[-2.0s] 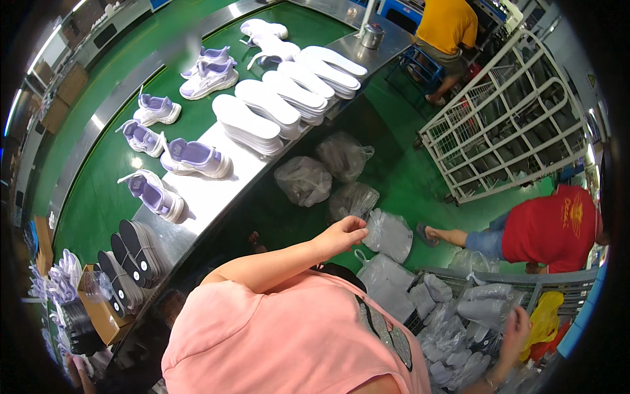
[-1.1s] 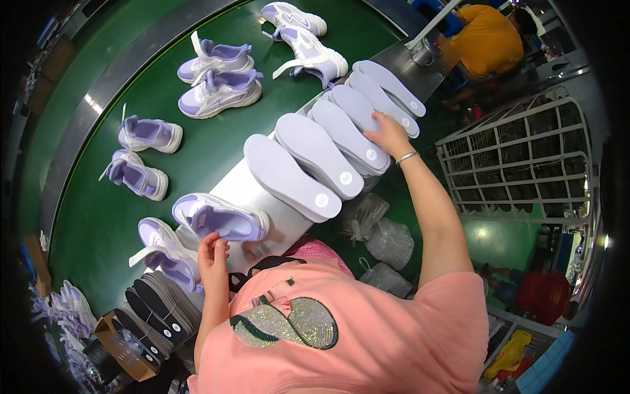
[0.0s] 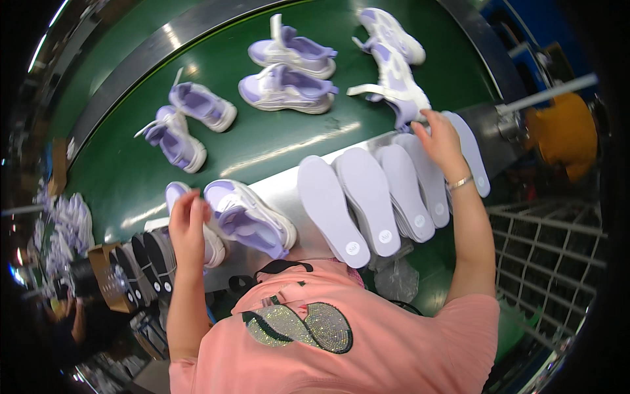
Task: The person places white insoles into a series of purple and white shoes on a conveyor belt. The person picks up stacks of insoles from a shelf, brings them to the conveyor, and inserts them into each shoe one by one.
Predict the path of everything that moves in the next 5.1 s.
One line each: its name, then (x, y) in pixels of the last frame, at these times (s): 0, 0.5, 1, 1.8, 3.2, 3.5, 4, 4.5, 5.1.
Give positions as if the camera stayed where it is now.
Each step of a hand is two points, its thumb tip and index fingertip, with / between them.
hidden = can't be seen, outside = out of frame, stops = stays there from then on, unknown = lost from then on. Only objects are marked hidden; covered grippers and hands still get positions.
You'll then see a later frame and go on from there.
purple and white sneaker: (197, 227) (197, 227) (197, 227) (197, 227) (202, 209) (211, 204) (228, 202) (199, 231) (198, 227)
purple and white sneaker: (175, 140) (175, 140) (161, 139) (298, 38) hidden hidden hidden (309, 22) (309, 22)
purple and white sneaker: (203, 105) (203, 105) (191, 113) (344, 54) hidden hidden hidden (340, 71) (340, 71)
purple and white sneaker: (399, 87) (378, 76) (371, 67) (403, 55) hidden hidden hidden (376, 65) (376, 65)
purple and white sneaker: (392, 35) (392, 35) (384, 31) (429, 61) hidden hidden hidden (410, 71) (410, 71)
white insole: hidden hidden hidden hidden hidden hidden (191, 267) (206, 287) (210, 273)
left hand: (198, 203)/(199, 194) (154, 148)/(153, 149) (184, 125)/(167, 125) (323, 63)/(321, 56) (196, 240)/(186, 227) (201, 237)/(190, 222) (201, 231)/(194, 220) (179, 271)/(162, 253) (207, 274)/(221, 250)
right hand: (414, 130)/(423, 113) (398, 69)/(392, 62) (392, 64)/(402, 54) (437, 74)/(445, 76) (216, 239)/(219, 235) (222, 235)/(226, 231) (187, 263)/(192, 267) (214, 299)/(212, 296) (211, 271)/(206, 250)

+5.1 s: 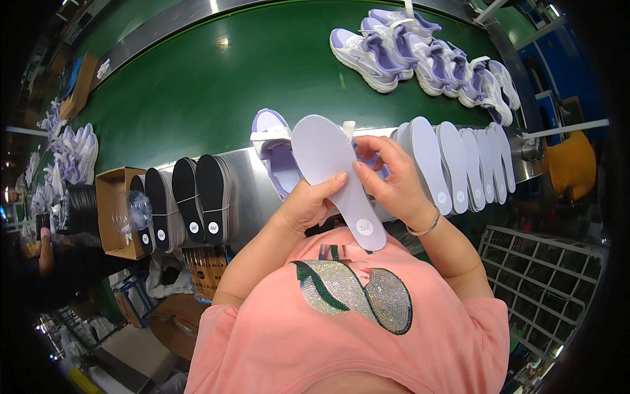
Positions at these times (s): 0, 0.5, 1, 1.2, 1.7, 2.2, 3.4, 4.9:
stack of white insoles: (425, 163) (425, 163) (425, 163) (425, 163) (407, 168) (410, 167) (249, 376) hidden
stack of white insoles: (452, 166) (452, 166) (452, 166) (452, 166) (452, 166) (444, 165) (251, 317) hidden
white insole: (337, 180) (378, 182) (444, 151) (493, 162) (479, 165) (479, 165) hidden hidden
left hand: (345, 174)/(351, 160) (389, 176)/(391, 162) (429, 162)/(423, 154) (425, 157)/(415, 150) (411, 171)/(388, 169) (419, 170)/(400, 168) outside/(245, 369) unknown
right hand: (359, 168)/(360, 145) (401, 177)/(404, 152) (462, 183)/(460, 175) (496, 179)/(494, 172) (467, 198)/(468, 196) (444, 195)/(443, 186) (281, 335)/(272, 319) unknown

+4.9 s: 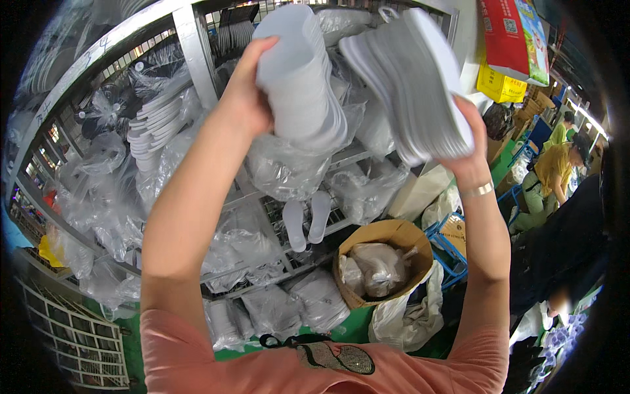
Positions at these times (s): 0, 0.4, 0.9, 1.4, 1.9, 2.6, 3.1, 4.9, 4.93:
stack of white insoles: (298, 79) (335, 65) (332, 63) (316, 59) (300, 49) (240, 73) (268, 79) hidden hidden
stack of white insoles: (413, 87) (390, 60) (348, 136) (345, 134) (345, 134) hidden hidden hidden hidden
stack of white insoles: hidden hidden hidden hidden hidden hidden hidden (281, 356) (299, 366)
left hand: (271, 40)/(298, 54) (334, 28)/(333, 45) (333, 37)/(321, 55) (317, 21)/(313, 36) (295, 10)/(295, 32) (155, 118)/(170, 110) (191, 365)/(193, 352) outside/(259, 376) outside/(276, 390)
right hand: (460, 102)/(433, 94) (399, 62)/(386, 64) (338, 120)/(336, 125) (336, 27)/(321, 47) (308, 25)/(299, 40) (237, 43)/(227, 58) (279, 29)/(278, 38) outside outside

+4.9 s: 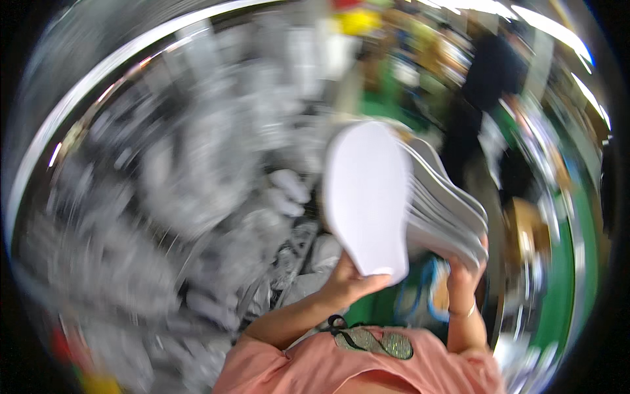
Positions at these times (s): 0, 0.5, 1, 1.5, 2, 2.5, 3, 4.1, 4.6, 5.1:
purple and white sneaker: hidden (515, 336) (515, 336) (515, 336) (515, 336) (537, 298) (542, 291) (549, 290) (543, 320) (549, 317)
purple and white sneaker: hidden hidden (512, 372) (512, 372) (512, 372) (537, 329) (541, 316) (545, 316) (541, 345) (543, 343)
stack of white insoles: (367, 200) (533, 318) outside outside stops
stack of white insoles: (445, 205) (542, 368) outside stops
left hand: (382, 282)/(379, 242) (509, 348)/(517, 332) outside outside (517, 367)/(532, 350) (538, 320)/(538, 314) (541, 310)/(544, 301) (544, 308)/(548, 303) (538, 342)/(540, 338) (542, 337)/(545, 330)

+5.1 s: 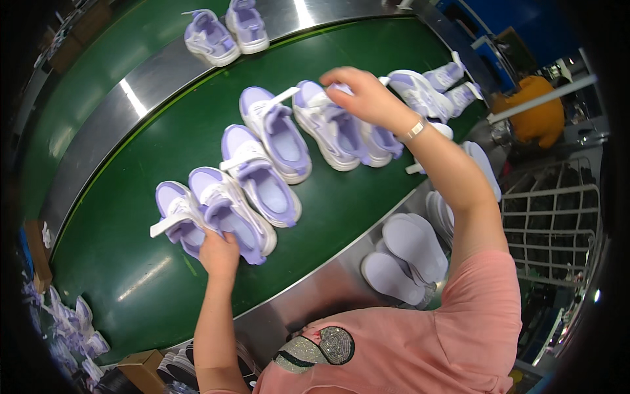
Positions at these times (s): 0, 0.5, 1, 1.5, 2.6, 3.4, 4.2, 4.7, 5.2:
purple and white sneaker: (183, 219) (178, 218) (174, 221) (173, 220) (236, 241) (238, 247) (236, 244) (236, 246) (219, 260)
purple and white sneaker: (232, 214) (226, 214) (222, 217) (221, 220) (257, 215) stops
purple and white sneaker: (436, 138) (418, 139) (407, 116) (401, 125) stops
purple and white sneaker: (420, 95) (420, 95) (420, 95) (416, 100) (427, 122) stops
stack of white insoles: (393, 278) (393, 278) (393, 278) (393, 278) (389, 269) (408, 263) stops
white insole: hidden hidden hidden hidden (389, 263) (259, 231) (257, 225) (258, 230) (238, 256)
left hand: (226, 233)/(210, 227) (216, 231)/(199, 221) (210, 237)/(194, 227) (210, 238)/(195, 233) (222, 235)/(206, 228) (225, 230)/(221, 228) (225, 230)/(224, 239) (222, 232)/(220, 238) (192, 252)/(186, 238)
right hand: (332, 92)/(327, 81) (432, 154)/(427, 126) (414, 128)/(407, 120) (432, 110)/(428, 103) (399, 290)/(404, 270) (274, 253)/(275, 250) (268, 249)/(271, 248) (271, 254)/(274, 249) (283, 293)/(265, 282)

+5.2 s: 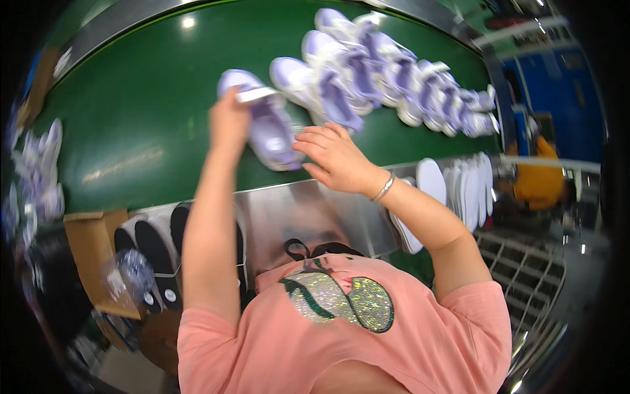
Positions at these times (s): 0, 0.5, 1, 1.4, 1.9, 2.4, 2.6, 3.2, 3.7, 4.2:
purple and white sneaker: (261, 120) (217, 124) stops
purple and white sneaker: (317, 95) (317, 95) (317, 95) (317, 95) (317, 95) (317, 95) (317, 95) (317, 95) (326, 116) (328, 122)
stack of white insoles: (404, 225) (404, 225) (404, 225) (404, 225) (404, 225) (422, 212) (424, 209) (435, 206) stops
stack of white insoles: (431, 185) (431, 194) (433, 191) (436, 199) (436, 200) (438, 191) (442, 195) (443, 188) (454, 194) hidden
clear plastic bottle: (131, 276) (127, 270) (123, 264) (359, 211) (388, 216) stops
white insole: hidden hidden hidden hidden hidden hidden (442, 195) (444, 186) (457, 177) (339, 126)
white insole: (271, 133) (222, 133) stops
left hand: (242, 100)/(241, 87) (185, 217)/(164, 207) (139, 283)/(131, 282) (346, 239)/(348, 234) (404, 200)/(414, 173) (413, 193)/(413, 169) (410, 191)/(403, 172) (411, 146)/(409, 126) (319, 90)/(305, 88) (321, 106)/(307, 104)
right hand: (315, 165)/(305, 147) (430, 207)/(445, 189) (432, 205)/(450, 190) (437, 210)/(448, 200) (439, 208)/(447, 196) (435, 206)/(458, 191) (447, 203)/(453, 188) (443, 201)/(454, 191) (457, 178)/(454, 179) (354, 139)/(354, 131)

